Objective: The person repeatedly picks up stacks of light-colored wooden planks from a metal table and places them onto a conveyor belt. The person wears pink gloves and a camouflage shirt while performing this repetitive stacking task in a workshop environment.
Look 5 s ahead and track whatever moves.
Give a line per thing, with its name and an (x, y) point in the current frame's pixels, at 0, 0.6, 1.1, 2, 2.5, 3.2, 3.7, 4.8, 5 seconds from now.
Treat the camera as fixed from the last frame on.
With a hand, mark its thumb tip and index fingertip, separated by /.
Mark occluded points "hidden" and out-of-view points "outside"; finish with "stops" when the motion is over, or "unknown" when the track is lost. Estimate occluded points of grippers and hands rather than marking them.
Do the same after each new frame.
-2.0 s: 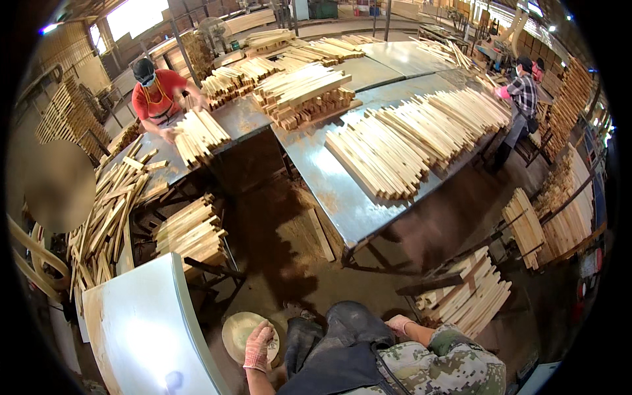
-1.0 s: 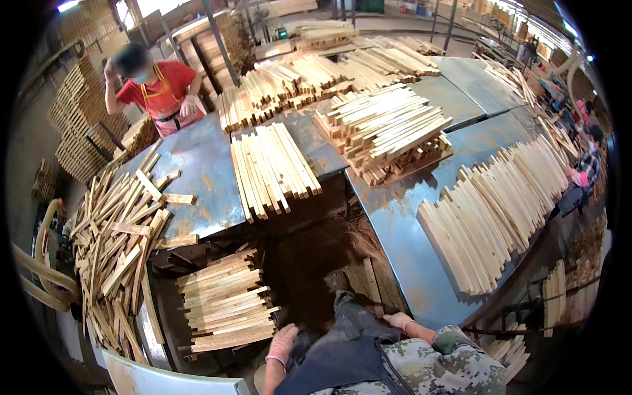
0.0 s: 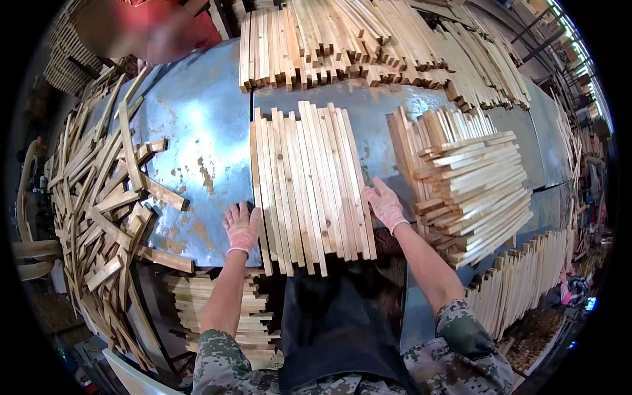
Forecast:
bundle of light wooden planks: (311, 188) (313, 184) (317, 185) (336, 203) (336, 203) (315, 186) (319, 182) outside outside
single wooden plank: (259, 197) (272, 202) (270, 204) (407, 145) (469, 137) (465, 139) (465, 139) hidden hidden
left hand: (258, 212)/(240, 202) (285, 207)/(267, 199) (272, 202)/(262, 197) (410, 146)/(400, 143) (471, 128)/(458, 122) (270, 213)/(251, 204) (295, 208)/(277, 200) outside outside
right hand: (364, 190)/(372, 180) (356, 170)/(372, 179) (355, 179)/(371, 169) (361, 264)/(363, 249) (384, 268)/(383, 257) (367, 186)/(376, 179) (358, 168)/(369, 177) (204, 382)/(208, 365) outside

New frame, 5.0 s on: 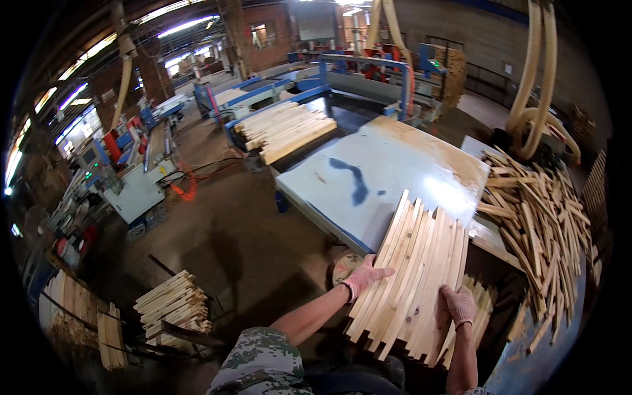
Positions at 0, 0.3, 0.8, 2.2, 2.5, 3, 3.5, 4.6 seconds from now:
bundle of light wooden planks: (413, 281) (392, 252) (383, 205) (359, 160) (369, 171) (366, 170) (357, 156) (351, 154)
small bunch of wooden planks: hidden hidden hidden (344, 151) (344, 150) (330, 150) (316, 149) (316, 149)
left hand: (394, 271)/(382, 259) (372, 250)/(356, 233) (369, 199)/(357, 187) (311, 176)/(326, 164) (321, 170)/(333, 158) (322, 161)/(326, 146) (300, 150)/(300, 136) (241, 119)/(236, 109)
right hand: (448, 287)/(457, 295) (425, 255)/(436, 266) (417, 211)/(424, 223) (380, 176)/(395, 182) (382, 173)/(403, 179) (381, 174)/(403, 178) (351, 165)/(368, 155) (329, 154)/(340, 154)

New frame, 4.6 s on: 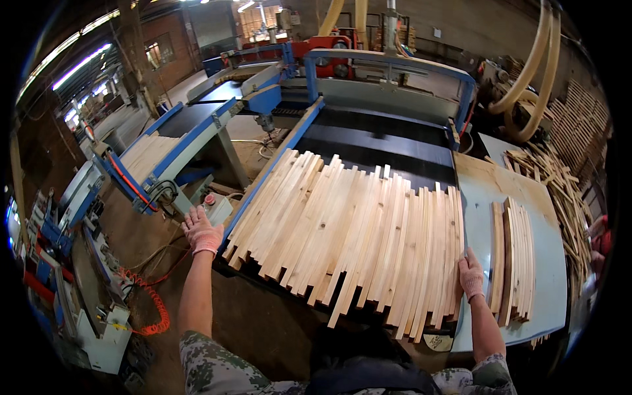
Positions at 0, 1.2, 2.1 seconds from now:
bundle of light wooden planks: (513, 259) (518, 278) (500, 270)
left hand: (217, 228)/(194, 208) (416, 341)/(421, 324) (483, 309)/(476, 285)
right hand: (461, 258)/(466, 247) (494, 302)/(509, 285) (524, 263)/(520, 271)

